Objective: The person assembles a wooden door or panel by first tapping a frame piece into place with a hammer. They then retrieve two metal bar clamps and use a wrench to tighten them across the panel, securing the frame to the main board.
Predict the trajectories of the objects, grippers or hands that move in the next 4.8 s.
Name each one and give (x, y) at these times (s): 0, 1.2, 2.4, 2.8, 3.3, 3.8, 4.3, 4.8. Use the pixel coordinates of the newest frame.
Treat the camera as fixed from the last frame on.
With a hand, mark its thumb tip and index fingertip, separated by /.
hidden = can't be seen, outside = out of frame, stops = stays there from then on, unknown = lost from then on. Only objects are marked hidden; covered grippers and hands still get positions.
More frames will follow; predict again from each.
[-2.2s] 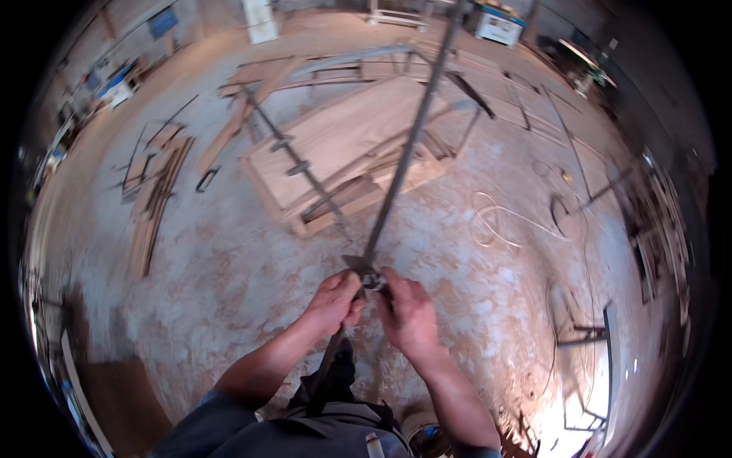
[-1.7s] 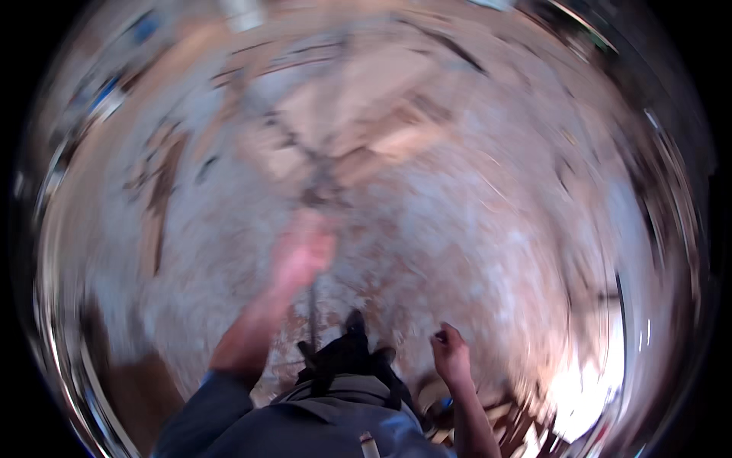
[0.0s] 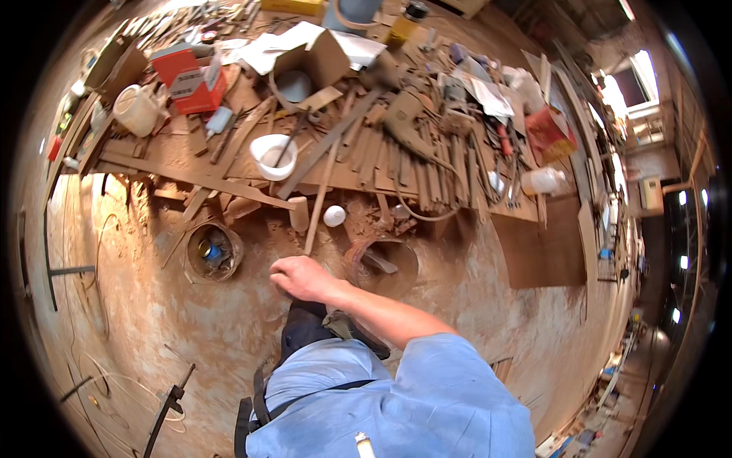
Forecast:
right hand: (273, 278)/(274, 272) (481, 180)/(481, 174) outside outside outside outside outside outside

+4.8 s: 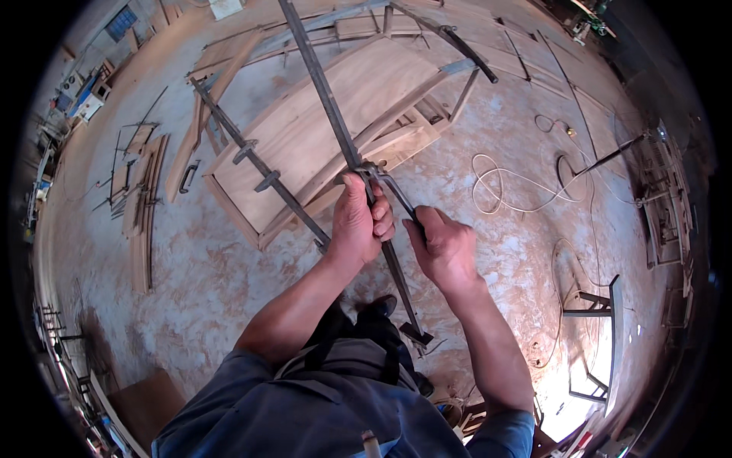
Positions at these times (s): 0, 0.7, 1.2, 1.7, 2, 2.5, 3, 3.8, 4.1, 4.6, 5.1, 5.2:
long metal bar clamp: (352, 158) (314, 111) (306, 113) (315, 95) (308, 93) (310, 97) stops
metal ring wrench: (405, 204) (423, 178) (408, 186) (427, 164) (413, 160) (403, 156) stops
left hand: (340, 173)/(375, 194) (307, 120)/(337, 126) (272, 95)/(301, 95) (277, 71)/(306, 75) (283, 82)/(288, 90) (293, 85)/(288, 79) (286, 88)/(282, 84) (290, 85)/(288, 78) (286, 83)/(283, 77) (284, 93)/(280, 87) (291, 92)/(288, 87) (291, 91)/(289, 86)
right hand: (410, 226)/(420, 224) (406, 191)/(414, 195) (398, 194)/(393, 189) (404, 164)/(395, 167) (394, 157)/(386, 163) (385, 154)/(380, 159) (383, 152)/(380, 152) (383, 160)/(382, 160) stops

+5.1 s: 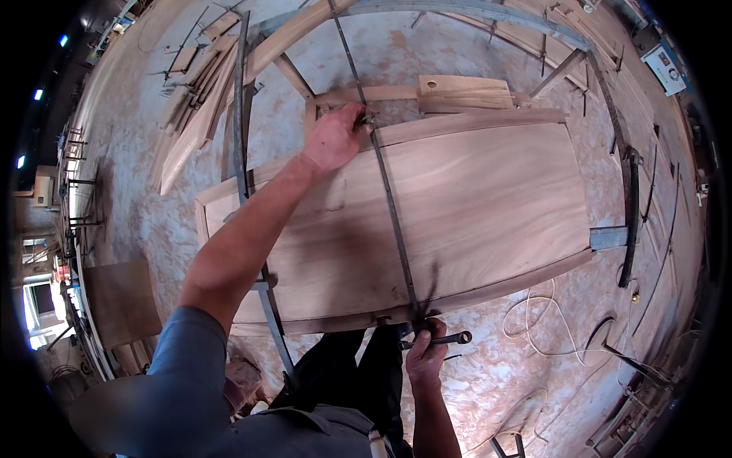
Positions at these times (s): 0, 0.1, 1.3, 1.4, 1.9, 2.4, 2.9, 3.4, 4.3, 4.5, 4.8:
long metal bar clamp: (380, 158) (380, 159) (384, 165) (382, 164) (385, 169) (387, 179) (385, 166) (390, 165) (398, 161) (403, 161) (405, 161)
metal ring wrench: (440, 340) (440, 340) (438, 342) (438, 342) (439, 343) (438, 342) (470, 346) (463, 142) (412, 95) (416, 107) (420, 112)
left hand: (365, 126)/(366, 112) (366, 127)/(369, 111) (379, 120)/(376, 111) (371, 121)/(380, 112) (390, 123)/(388, 114) (387, 114)/(367, 115) (409, 228)/(388, 187) (431, 290)/(416, 254) (446, 339)/(425, 322) stops
right hand: (424, 330)/(427, 321) (424, 330)/(426, 320) (423, 330)/(427, 318) (422, 330)/(426, 318) (424, 330)/(428, 318) (424, 330)/(428, 317) (454, 338)/(452, 329) (473, 150)/(475, 147) (417, 97)/(424, 93) (423, 109)/(431, 105) (424, 118)/(434, 116)

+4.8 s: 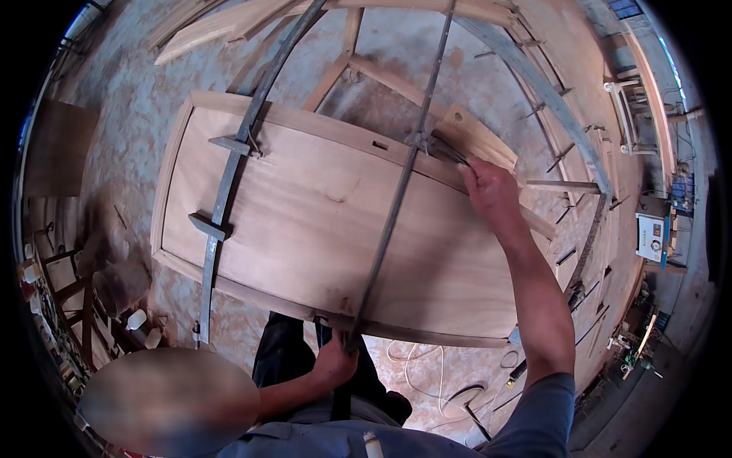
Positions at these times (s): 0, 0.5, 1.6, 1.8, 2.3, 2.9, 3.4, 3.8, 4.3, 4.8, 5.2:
long metal bar clamp: (406, 177) (406, 175) (396, 197) (391, 205) (395, 190) (392, 194) (399, 187) (396, 181) (395, 175) (399, 177) (401, 175)
metal ring wrench: (460, 159) (459, 182) (348, 342) (333, 361) (330, 367) (338, 366) (348, 369) (340, 368) (338, 372) (326, 364) (322, 372)
left hand: (356, 346)/(342, 326) (354, 342)/(341, 323) (374, 287)/(367, 247) (371, 287)/(366, 247) (369, 286)/(364, 245) (366, 285)/(364, 247) (379, 259)/(373, 223) (391, 215)/(384, 190) (387, 217)/(381, 181) (390, 221)/(384, 185) (383, 226)/(383, 184)
right hand: (460, 167)/(467, 170) (462, 186)/(473, 182) (330, 356)/(349, 349) (329, 352)/(344, 345) (348, 353)/(333, 345) (346, 352)/(340, 347) (334, 355)/(336, 355) (331, 355)/(330, 352) (335, 358)/(329, 353) (324, 358)/(337, 351) (341, 357)/(326, 350)

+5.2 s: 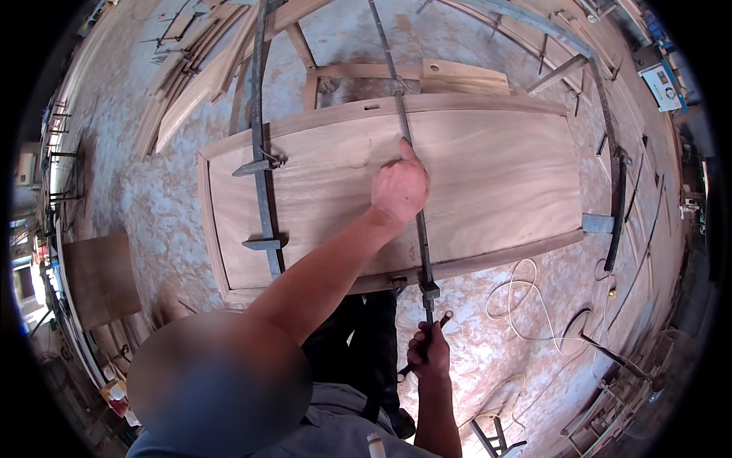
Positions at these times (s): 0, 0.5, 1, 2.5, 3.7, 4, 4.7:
metal bar clamp with two pointed jaws: (262, 167) (262, 167) (262, 167) (262, 167) (262, 167) (262, 167) (270, 182)
metal ring wrench: (426, 346) (415, 343) (450, 341) (422, 332) (444, 333) (462, 350) (337, 355)
left hand: (413, 176)/(394, 142) (416, 169)/(397, 147) (415, 166)/(396, 146) (415, 167)/(393, 142) (409, 221)/(398, 186) (300, 334)/(292, 313) (268, 253)/(268, 228)
right hand: (438, 323)/(422, 323) (405, 344)/(415, 340) (449, 327)/(436, 335) (424, 327)/(433, 320) (437, 323)/(435, 321) (449, 341)/(449, 351) (331, 336)/(329, 335)

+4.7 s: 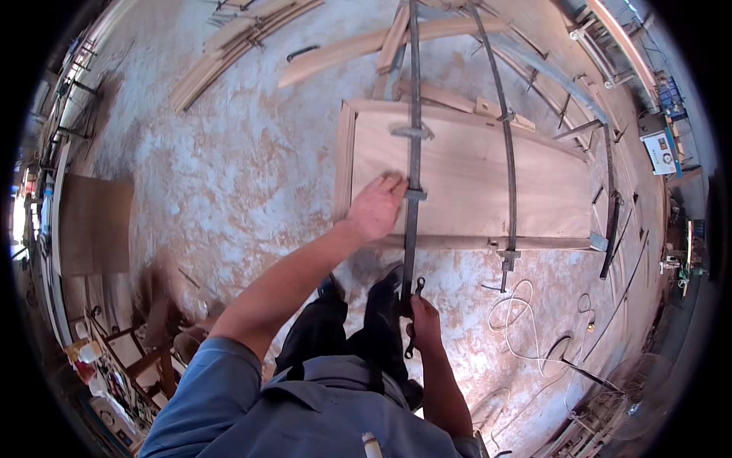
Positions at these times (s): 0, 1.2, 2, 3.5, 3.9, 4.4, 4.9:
metal bar clamp with two pointed jaws: (415, 149) (410, 142) (401, 135) (401, 133) (403, 134) (401, 142) (401, 144)
metal ring wrench: (415, 317) (385, 307) (370, 308) (358, 302) (360, 307) (359, 312) (360, 314)
short wooden frame piece: (393, 40) (393, 40) (395, 28) (475, 163) stops
long wooden plank: (375, 44) (375, 44) (375, 44) (411, 32) (417, 27) (425, 20) (416, 11)
left hand: (396, 206)/(405, 185) (401, 101)/(400, 83) (368, 56)/(364, 42) (343, 70)/(341, 39) (342, 60)/(340, 38) (363, 37)/(366, 20) (402, 40)/(419, 25)
right hand: (415, 298)/(406, 300) (389, 299)/(390, 302) (377, 298)/(373, 302) (362, 298)/(361, 302) (364, 301)/(359, 306) (363, 306)/(358, 311) (365, 306)/(359, 312)

